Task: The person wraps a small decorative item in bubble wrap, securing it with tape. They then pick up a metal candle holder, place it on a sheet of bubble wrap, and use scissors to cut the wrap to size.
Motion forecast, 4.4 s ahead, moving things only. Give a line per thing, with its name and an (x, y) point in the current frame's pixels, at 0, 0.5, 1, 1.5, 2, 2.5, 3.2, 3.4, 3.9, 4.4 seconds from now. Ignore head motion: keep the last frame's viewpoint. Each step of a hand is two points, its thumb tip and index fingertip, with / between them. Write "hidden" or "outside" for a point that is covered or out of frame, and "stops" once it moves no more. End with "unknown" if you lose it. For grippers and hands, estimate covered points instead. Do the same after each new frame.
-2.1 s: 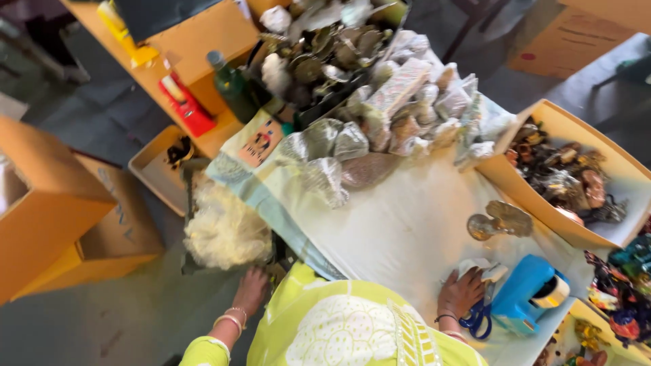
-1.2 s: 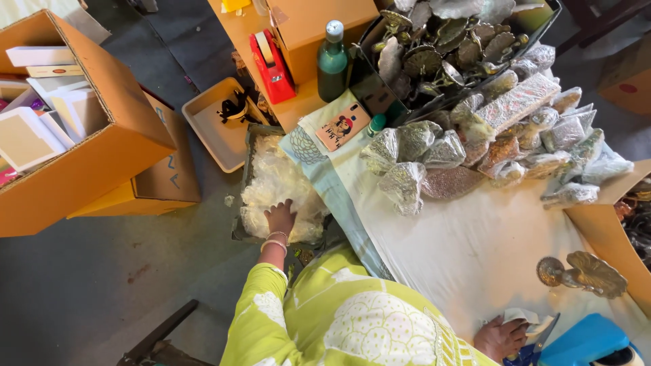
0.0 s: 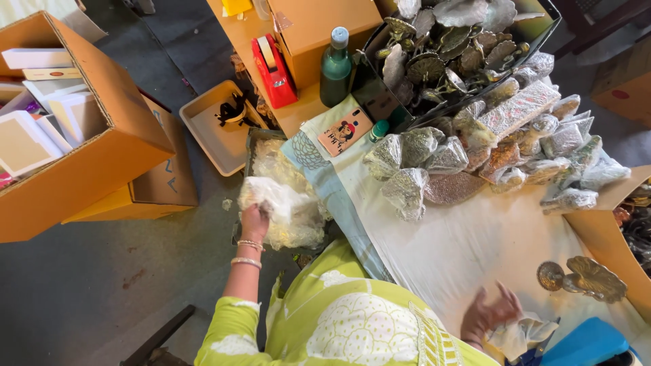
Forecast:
clear bubble wrap sheet: (269, 199) (399, 206) (492, 275) (515, 327) (505, 332) (505, 343) (513, 339) (524, 345) (527, 329) (530, 347)
left hand: (260, 196)/(265, 188) (381, 198)/(382, 194) (474, 284)/(493, 264) (497, 313)/(513, 310) (510, 318)/(505, 312) (513, 326)/(505, 315) (525, 311)/(517, 312) (525, 307)/(519, 305) (516, 295)/(526, 303) (518, 322)/(530, 319)
right hand: (481, 290)/(499, 283) (390, 229)/(403, 209) (494, 284)/(495, 279) (527, 338)/(562, 337) (518, 345)/(538, 341) (528, 352)/(547, 353) (530, 353)/(552, 351) outside outside outside

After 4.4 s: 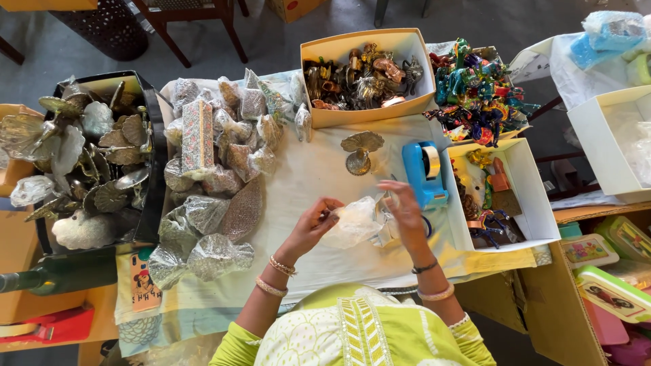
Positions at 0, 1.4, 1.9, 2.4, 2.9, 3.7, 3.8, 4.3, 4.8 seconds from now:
clear bubble wrap sheet: (355, 222) (354, 232) (350, 234) (343, 219) (345, 217) (343, 212) (344, 212) (353, 222) (359, 223)
left hand: (338, 217)/(341, 206) (331, 210)/(330, 206) (348, 214)/(340, 212) (323, 196)/(323, 201) (299, 184)/(300, 188) (332, 200)/(331, 201) (331, 199)/(328, 199) (346, 217)/(341, 202) (348, 223)/(344, 209)
right hand: (390, 195)/(385, 183) (373, 208)/(362, 210) (355, 212)/(356, 209) (348, 228)/(355, 225) (396, 203)/(396, 203) (357, 195)/(356, 193) (362, 193)/(362, 192) (354, 208)/(360, 195) (375, 182)/(378, 189)

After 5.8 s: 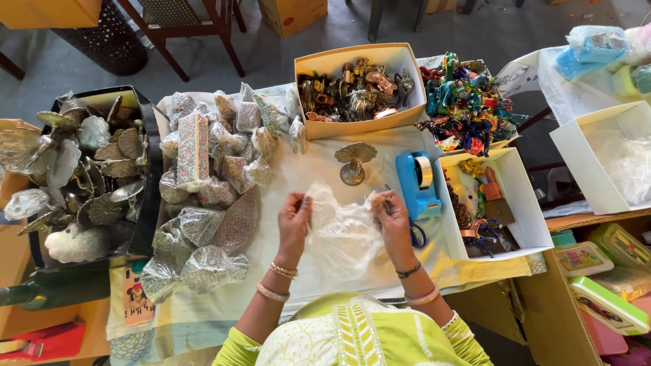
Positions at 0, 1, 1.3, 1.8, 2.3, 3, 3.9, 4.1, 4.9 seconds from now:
clear bubble wrap sheet: (342, 230) (339, 231) (341, 231) (342, 211) (329, 218) (331, 225) (334, 239) (330, 237) (322, 228)
left hand: (311, 199)/(312, 203) (318, 193)/(315, 187) (329, 215)/(319, 198) (304, 215)/(307, 211) (291, 216)/(298, 207) (325, 264)/(332, 235) (318, 215)/(317, 222) (314, 212)/(314, 222) (333, 241)/(330, 214)
right hand: (372, 202)/(372, 202) (342, 214)/(335, 207) (348, 196)/(346, 196) (370, 180)/(369, 177) (362, 211)/(355, 196) (370, 200)/(368, 193) (353, 211)/(356, 212) (352, 201)/(356, 204) (357, 223)/(359, 225)

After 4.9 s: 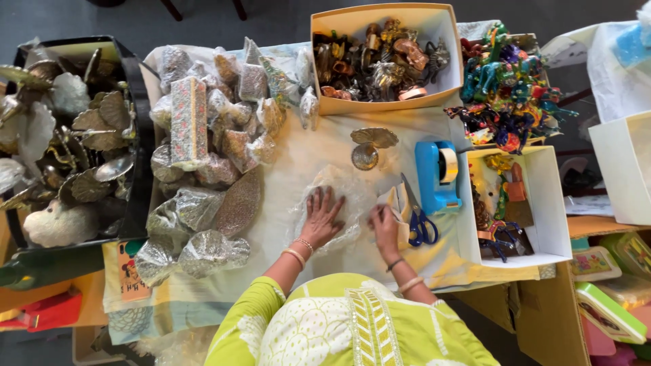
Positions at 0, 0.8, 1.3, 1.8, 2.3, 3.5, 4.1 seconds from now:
clear bubble wrap sheet: (334, 209) (337, 203) (334, 207) (330, 214) (327, 214) (334, 211) (326, 198)
white cloth rag: (397, 210) (407, 209) (409, 213) (409, 213) (409, 213) (430, 211) (424, 205)
left hand: (343, 223)/(343, 196) (345, 214)/(340, 188) (329, 215)/(320, 186) (307, 201)/(300, 190) (306, 189)/(303, 186) (327, 203)/(320, 176) (337, 230)/(341, 196)
right hand: (372, 209)/(373, 210) (394, 236)/(393, 232) (353, 230)/(353, 202) (356, 231)/(354, 202) (327, 217)/(329, 188) (389, 210)/(393, 197) (392, 215)/(395, 213)

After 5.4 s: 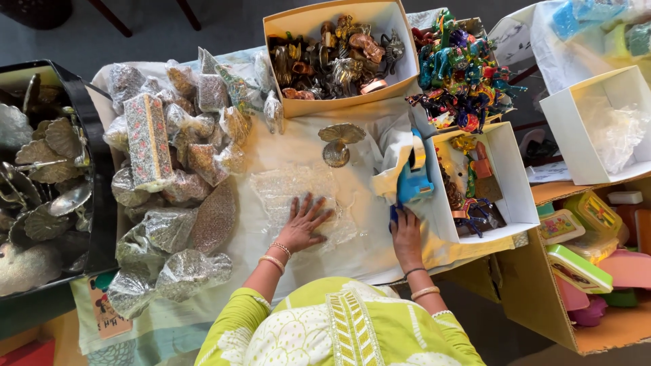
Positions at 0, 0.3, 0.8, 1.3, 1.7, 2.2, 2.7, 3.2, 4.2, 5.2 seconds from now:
blue-handled scissors: (396, 211) (394, 219) (388, 264) (378, 263) (372, 260) (371, 251) (367, 239) (366, 232) (386, 226) (391, 235)
left hand: (325, 241)/(332, 210) (325, 240)/(332, 209) (325, 239)/(331, 208) (325, 238)/(331, 208) (325, 238)/(331, 207) (325, 238)/(331, 208) (326, 238)/(331, 208) (325, 239)/(331, 209) (357, 209)/(356, 208) (350, 200)/(347, 199)
right hand: (391, 222)/(397, 208) (394, 236)/(402, 211) (384, 281)/(389, 261) (372, 276)/(379, 272) (364, 272)/(376, 271) (362, 261)/(376, 265) (359, 247)/(373, 252) (358, 241)/(371, 242) (389, 251)/(395, 234) (378, 187)/(385, 179)

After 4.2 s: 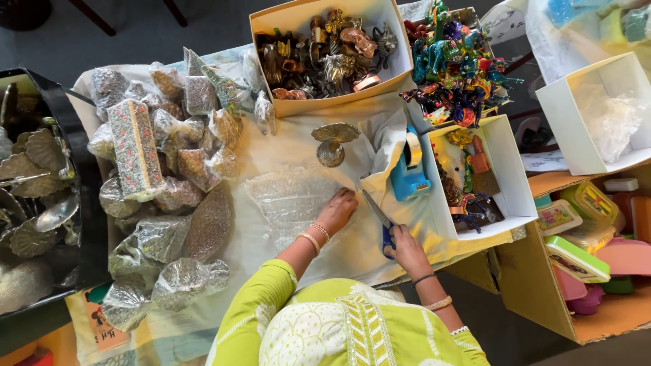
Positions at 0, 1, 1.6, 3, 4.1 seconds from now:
white cloth rag: (386, 153) (390, 150) (387, 157) (429, 85) (368, 180)
left hand: (354, 209)/(353, 207) (347, 199)/(343, 199) (335, 200)/(332, 199) (286, 213)/(282, 211) (229, 314)/(226, 311)
right hand: (388, 250)/(393, 233) (375, 185)/(381, 178) (338, 214)/(343, 206) (449, 109)/(451, 108) (359, 212)/(359, 201)

